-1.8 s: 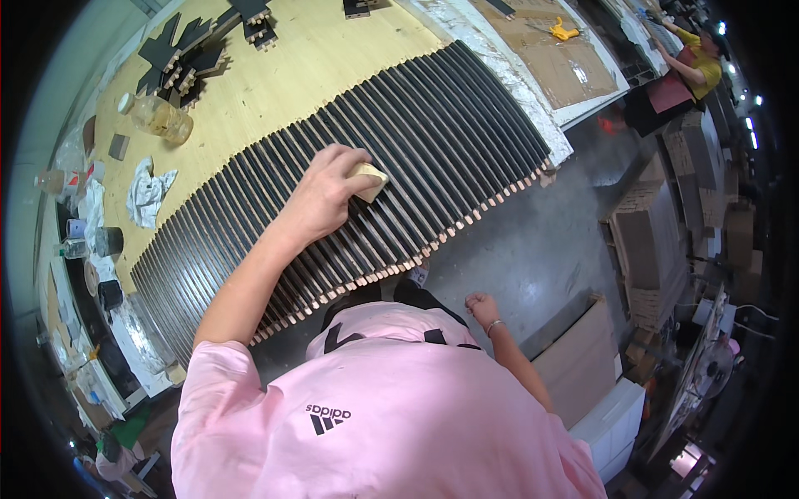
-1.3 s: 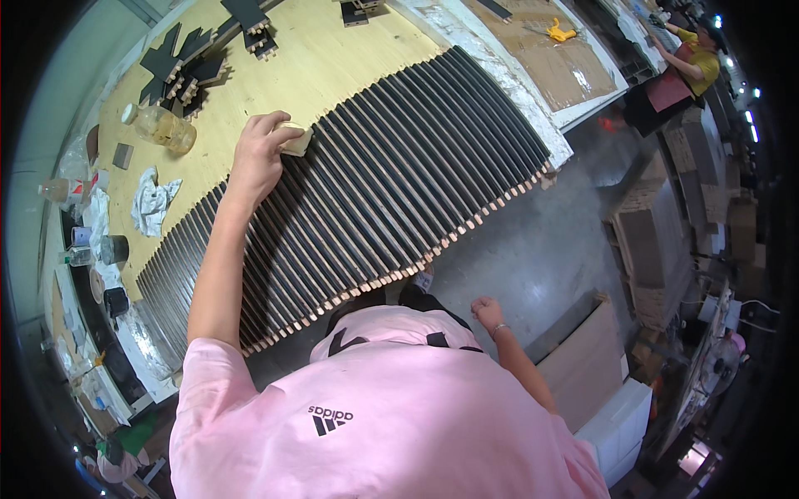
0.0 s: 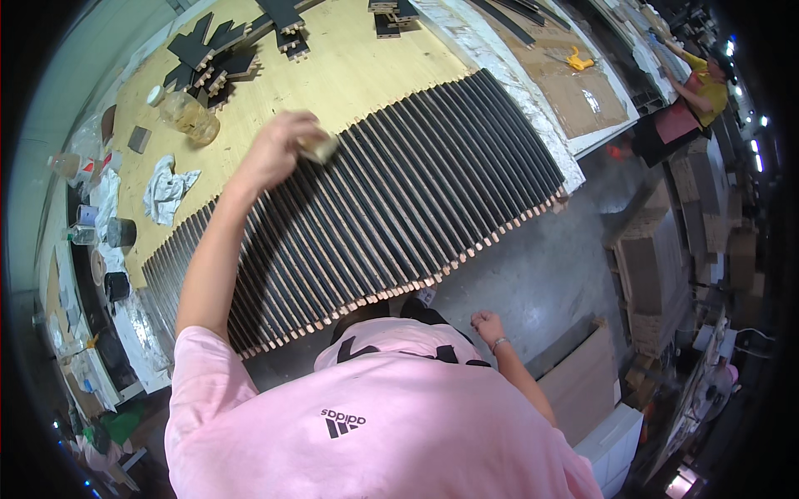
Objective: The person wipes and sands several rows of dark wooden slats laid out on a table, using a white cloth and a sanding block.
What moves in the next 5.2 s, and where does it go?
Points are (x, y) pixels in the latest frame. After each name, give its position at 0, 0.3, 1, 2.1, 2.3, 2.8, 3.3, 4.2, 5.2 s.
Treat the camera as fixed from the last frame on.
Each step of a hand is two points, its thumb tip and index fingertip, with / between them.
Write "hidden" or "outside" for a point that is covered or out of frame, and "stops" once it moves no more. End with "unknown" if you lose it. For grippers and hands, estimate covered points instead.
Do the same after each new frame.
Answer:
yellow and black sanding sponge block: (318, 147) (265, 150) (284, 176) (154, 310) (125, 339) hidden hidden (138, 340) (138, 340)
crumpled white cloth: (167, 190) (167, 190) (167, 190) (167, 190) (167, 190) (167, 190) (174, 188) (224, 297) (222, 313)
left hand: (295, 144)/(325, 138) (249, 162)/(274, 144) (260, 180)/(280, 165) (151, 317)/(154, 307) (130, 339)/(129, 335) (134, 276)/(128, 269) (163, 186)/(167, 176) (202, 301)/(200, 278) (221, 350)/(205, 321)
right hand: (473, 320)/(470, 322) (473, 322)/(470, 323) (464, 322)/(460, 322) (448, 352)/(446, 352) (442, 344)/(440, 345) (352, 348)/(352, 348) (399, 425)/(399, 425) (232, 316)/(233, 300) (235, 327)/(226, 313)

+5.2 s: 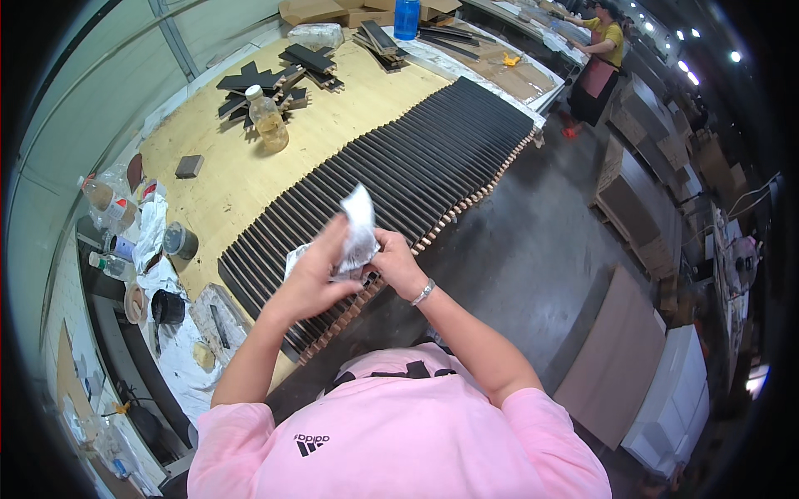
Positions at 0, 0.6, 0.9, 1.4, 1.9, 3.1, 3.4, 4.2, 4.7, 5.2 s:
yellow and black sanding sponge block: (204, 357) (204, 357) (204, 357) (204, 357) hidden (197, 352) (222, 329) (387, 201) (364, 205) (375, 195)
crumpled white cloth: (347, 240) (307, 253) (288, 256) (193, 254) (229, 241) (229, 246) (229, 246) (223, 243) stops
left hand: (348, 280)/(349, 222) (298, 276)/(290, 238) (277, 263)/(270, 247) (183, 256)/(176, 236) (213, 262)/(221, 239) (208, 360)/(194, 349) (233, 348)/(228, 323) (229, 268)/(225, 249) stops
right hand: (358, 256)/(347, 245) (345, 339)/(339, 333) (353, 365)/(344, 360) (303, 386)/(300, 379) (310, 374)/(341, 356) (322, 381)/(338, 380) (282, 369)/(261, 328) (392, 212)/(391, 184) (372, 212)/(362, 193) (384, 214)/(368, 189)

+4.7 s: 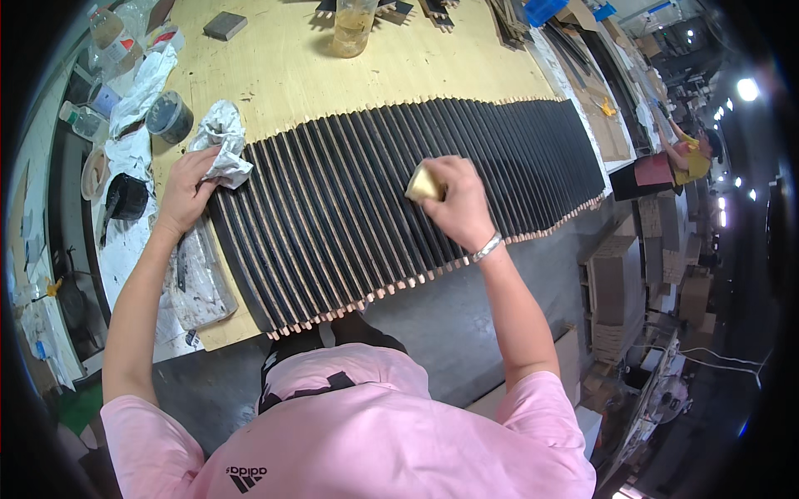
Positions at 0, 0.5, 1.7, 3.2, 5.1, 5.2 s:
yellow and black sanding sponge block: (424, 186) (441, 180) (411, 104) (330, 217) (511, 219) (501, 217)
right hand: (425, 195)/(428, 168) (437, 203)/(435, 167) (411, 111)/(419, 91) (339, 233)/(337, 201) (492, 228)/(511, 208) (486, 229)/(505, 208)

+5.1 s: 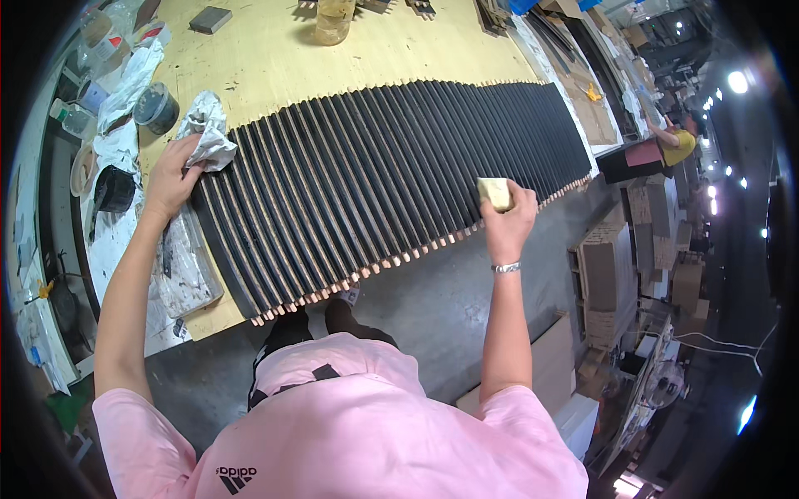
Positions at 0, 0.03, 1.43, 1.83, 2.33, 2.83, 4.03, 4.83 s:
yellow and black sanding sponge block: (494, 193) (484, 191) (450, 139) (448, 134) (441, 104) (430, 78) (461, 101) (470, 94)
right hand: (476, 203)/(494, 183) (469, 205)/(487, 183) (452, 151)/(461, 128) (452, 142)/(456, 119) (445, 118)/(444, 94) (429, 87)/(433, 66) (461, 104)/(480, 98) (468, 99)/(484, 89)

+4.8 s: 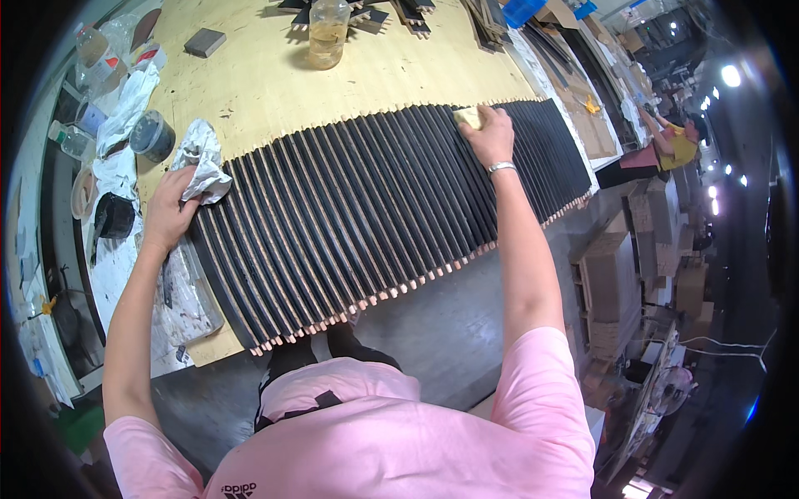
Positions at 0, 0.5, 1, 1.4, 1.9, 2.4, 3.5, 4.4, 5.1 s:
yellow and black sanding sponge block: (468, 119) (451, 102) (474, 173) (475, 233) (469, 263) (471, 258) (516, 205) (515, 180) (546, 250)
left hand: (194, 198)/(197, 171) (194, 198)/(197, 170) (194, 199)/(197, 171) (187, 197)/(192, 167) (185, 192)/(187, 164) (184, 187)/(184, 160) unknown
right hand: (466, 124)/(483, 113) (448, 108)/(458, 93) (468, 181)/(481, 161) (475, 238)/(490, 218) (464, 267)/(474, 245) (466, 265)/(473, 239) (511, 213)/(522, 191) (512, 182)/(515, 167) (537, 252)/(546, 237)

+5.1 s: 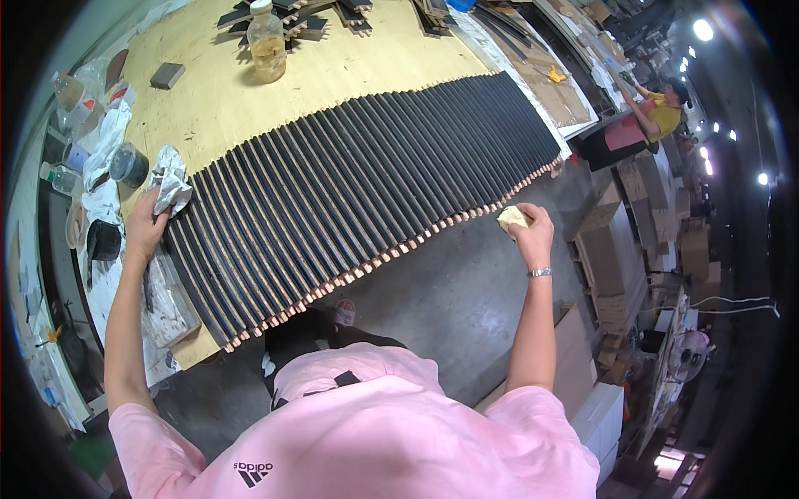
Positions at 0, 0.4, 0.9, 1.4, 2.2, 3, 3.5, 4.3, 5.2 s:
yellow and black sanding sponge block: (512, 220) (457, 223) (326, 241) (218, 291) (128, 313) stops
crumpled white cloth: (170, 181) (170, 179) (172, 183) (138, 199) (138, 195) (93, 260) (124, 293) (171, 297) (170, 191)
left hand: (162, 210)/(160, 187) (164, 207)/(161, 184) (170, 213)/(167, 183) (195, 328)/(189, 312) (162, 212)/(151, 190) (103, 241)/(99, 215) (131, 289)/(126, 264) (189, 263)/(202, 252) (167, 179)/(178, 161)
right hand: (507, 225)/(514, 208) (456, 236)/(467, 208) (324, 260)/(330, 225) (204, 314)/(183, 275) (238, 380)/(232, 372) (242, 364)/(263, 368) (245, 359)/(270, 360) (238, 330)/(260, 338) (231, 330)/(282, 321)

